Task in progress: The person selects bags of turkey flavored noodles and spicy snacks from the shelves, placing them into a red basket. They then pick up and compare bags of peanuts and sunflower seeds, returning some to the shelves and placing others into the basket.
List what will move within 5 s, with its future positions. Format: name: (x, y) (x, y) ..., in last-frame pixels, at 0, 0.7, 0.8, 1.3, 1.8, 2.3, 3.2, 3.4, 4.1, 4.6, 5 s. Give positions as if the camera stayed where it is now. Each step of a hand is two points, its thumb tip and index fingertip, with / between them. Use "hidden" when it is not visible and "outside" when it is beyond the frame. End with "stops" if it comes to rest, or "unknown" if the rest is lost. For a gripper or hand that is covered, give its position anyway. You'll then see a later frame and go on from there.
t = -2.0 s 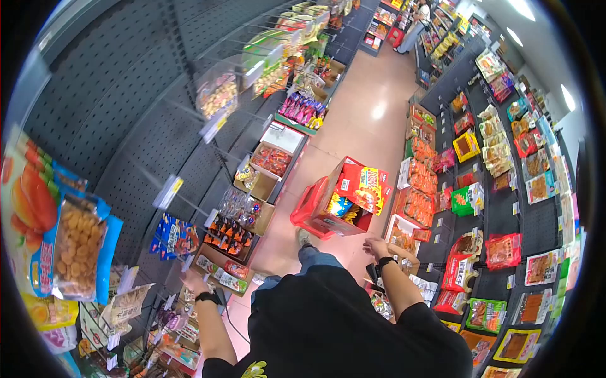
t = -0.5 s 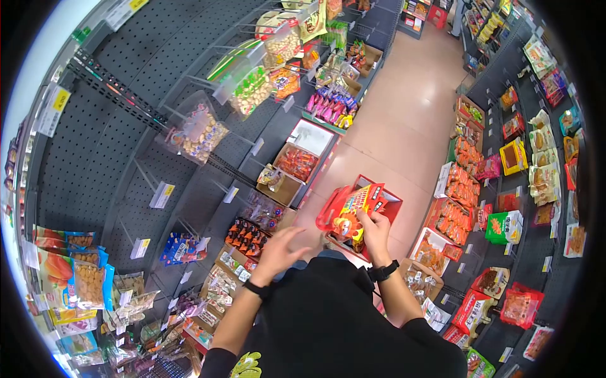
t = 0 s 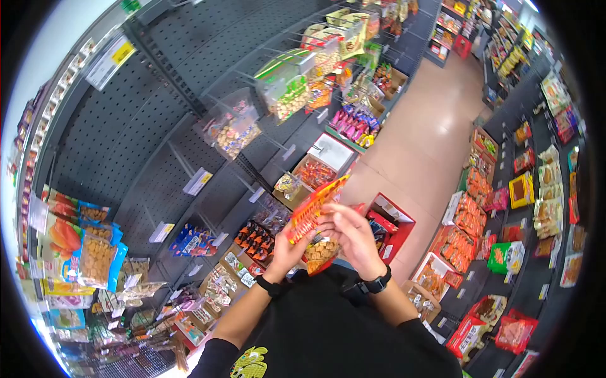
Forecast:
red and yellow turkey noodle bag: (315, 219) (280, 233) (279, 235) (287, 233) (290, 239) (287, 238) (283, 242) (283, 242) (269, 242) (257, 254) (250, 250)
red and yellow turkey noodle bag: (313, 215) (269, 233) (267, 236) (253, 253) (241, 259) (230, 256) (232, 251) (228, 244) (216, 233) (193, 229) (193, 229)
left hand: (314, 235)/(308, 218) (252, 226)/(268, 222) (247, 229)/(269, 222) (247, 245)/(256, 239) (232, 258)/(239, 256) (225, 255)/(228, 251) (223, 249)/(228, 249) (221, 243)/(225, 245) (226, 242)/(225, 242) (236, 256)/(237, 252) (228, 256)/(228, 251)
right hand: (339, 215)/(327, 208) (300, 254)/(298, 227) (300, 254)/(299, 230) (305, 249)/(304, 233) (307, 254)/(306, 239) (303, 256)/(302, 239) (296, 262)/(298, 246) (296, 262)/(297, 245) (282, 260)/(284, 246) (269, 262)/(271, 252) (270, 254)/(271, 243)

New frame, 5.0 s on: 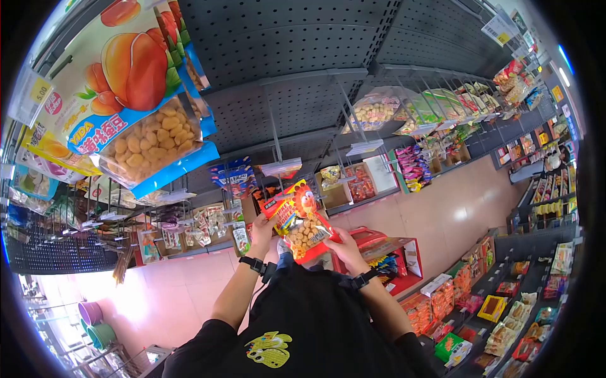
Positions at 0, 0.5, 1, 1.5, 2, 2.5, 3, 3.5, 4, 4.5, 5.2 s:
red and yellow turkey noodle bag: (300, 222) (299, 219) (297, 217) (294, 211) (279, 172) stops
pink-red rice crust snack bag: hidden hidden hidden hidden hidden hidden (403, 259) (407, 258) (434, 254) (411, 260) (391, 259)
pink-red rice crust snack bag: hidden hidden hidden hidden hidden hidden hidden hidden (447, 255) (433, 263) (402, 257)
left hand: (276, 215)/(277, 211) (276, 208)/(276, 204) (271, 205)/(272, 201) (269, 195)/(270, 193) (262, 175)/(261, 173) (263, 248)/(264, 249) (264, 270)/(265, 269) (282, 272)/(282, 272) (374, 252)/(372, 236) (413, 258)/(405, 238) (390, 229)/(388, 236)
right hand: (326, 240)/(329, 229) (325, 239)/(330, 226) (324, 236)/(330, 223) (322, 235)/(328, 223) (363, 274)/(364, 272) (386, 286)/(388, 284) (406, 271)/(409, 266) (411, 266)/(410, 266) (438, 268)/(440, 266) (433, 253)/(433, 253) (395, 259)/(394, 247)

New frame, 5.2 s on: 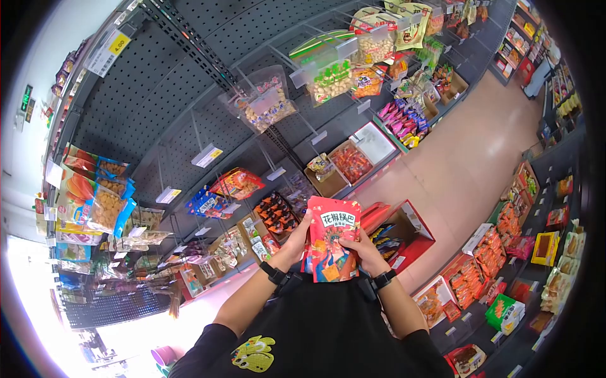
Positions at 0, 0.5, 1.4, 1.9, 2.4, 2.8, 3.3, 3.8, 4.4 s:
pink-red rice crust snack bag: (336, 240) (338, 238) (354, 231) (351, 228) (348, 227) (332, 217) (291, 211) (282, 192) (279, 185)
pink-red rice crust snack bag: (319, 238) (309, 233) (283, 192) (280, 189) (270, 163) (264, 148) stops
left hand: (309, 210)/(327, 216) (307, 221)/(311, 221) (272, 191)/(275, 191) (270, 188)/(273, 188) (263, 166)/(267, 169) (281, 200)/(283, 196) (278, 205)/(281, 203) (273, 191)/(272, 191) (272, 184)/(272, 184)
right hand: (342, 239)/(346, 224) (345, 239)/(348, 230) (356, 236)/(367, 230) (351, 234)/(364, 228) (350, 233)/(362, 225) (335, 223)/(344, 212) (314, 219)/(318, 207) (327, 227)/(328, 224) (335, 231)/(336, 228)

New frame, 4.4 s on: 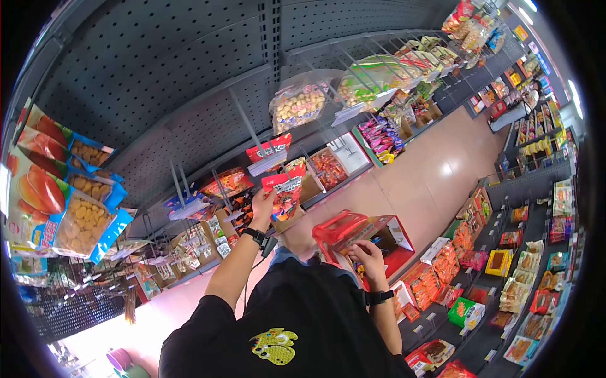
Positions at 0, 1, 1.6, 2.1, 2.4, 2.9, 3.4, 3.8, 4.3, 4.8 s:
pink-red rice crust snack bag: (284, 193) (277, 159) stops
blue potato stick bag: hidden (374, 255) (373, 248) (389, 263) (302, 320) (205, 359) (187, 335) (174, 316) (149, 292) (162, 271)
blue potato stick bag: hidden (367, 249) (370, 250) (385, 263) (303, 314) (213, 353) (195, 330) (187, 313) (187, 295) (198, 298)
left hand: (276, 190)/(276, 191) (256, 266)/(256, 266) (275, 268)/(270, 266) (302, 287)/(298, 278) (291, 329)/(285, 317) (204, 343)/(199, 337) (171, 324)/(173, 316) (171, 324)/(171, 307) (151, 289)/(157, 284) (158, 266)/(161, 265)
right hand: (356, 246)/(354, 243) (367, 257)/(366, 262) (369, 249)/(369, 254) (383, 265)/(378, 268) (302, 313)/(299, 312) (211, 354)/(212, 342) (198, 312)/(201, 307) (193, 290)/(193, 286) (199, 288)/(198, 284) (212, 294)/(214, 291)

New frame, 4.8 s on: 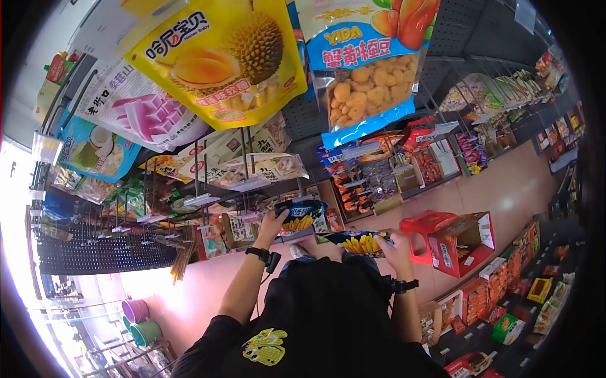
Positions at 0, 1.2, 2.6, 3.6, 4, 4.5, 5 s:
blue potato stick bag: (300, 215) (299, 190) (307, 191) stops
blue potato stick bag: (358, 243) (346, 236) (314, 225) (313, 219) (312, 222) (303, 197) (303, 195)
left hand: (287, 211)/(286, 212) (286, 206)/(285, 209) (295, 217)/(301, 220) (288, 221)/(289, 226) (287, 217)/(288, 221) (280, 202)/(282, 205) (279, 196)/(280, 199)
right hand: (378, 238)/(379, 235) (367, 231)/(368, 229) (337, 217)/(339, 220) (338, 217)/(343, 224) (335, 217)/(335, 216) (328, 200)/(331, 190) (381, 226)/(380, 225)

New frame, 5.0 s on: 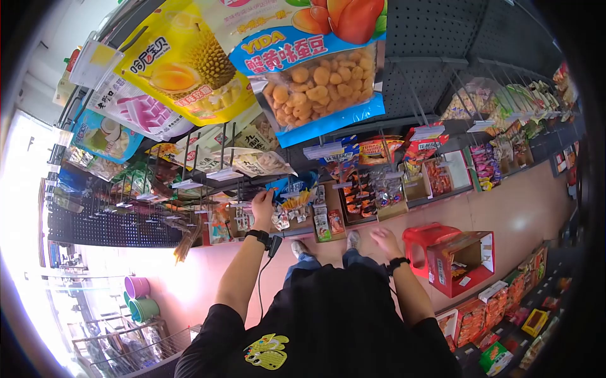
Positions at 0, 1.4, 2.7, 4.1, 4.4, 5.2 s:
blue potato stick bag: (295, 192) (296, 175) stops
dark red potato stick bag: (459, 270) (459, 270) (491, 263) (275, 319) (262, 293) (241, 245)
left hand: (272, 190)/(273, 193) (304, 249)/(304, 253) (405, 258)/(403, 257) (261, 313)/(262, 312) (245, 286)/(246, 282) (211, 225)/(226, 227)
right hand: (371, 232)/(371, 231) (419, 310)/(417, 309) (487, 266)/(483, 270) (287, 312)/(294, 287) (273, 277)/(274, 269) (258, 234)/(261, 229)

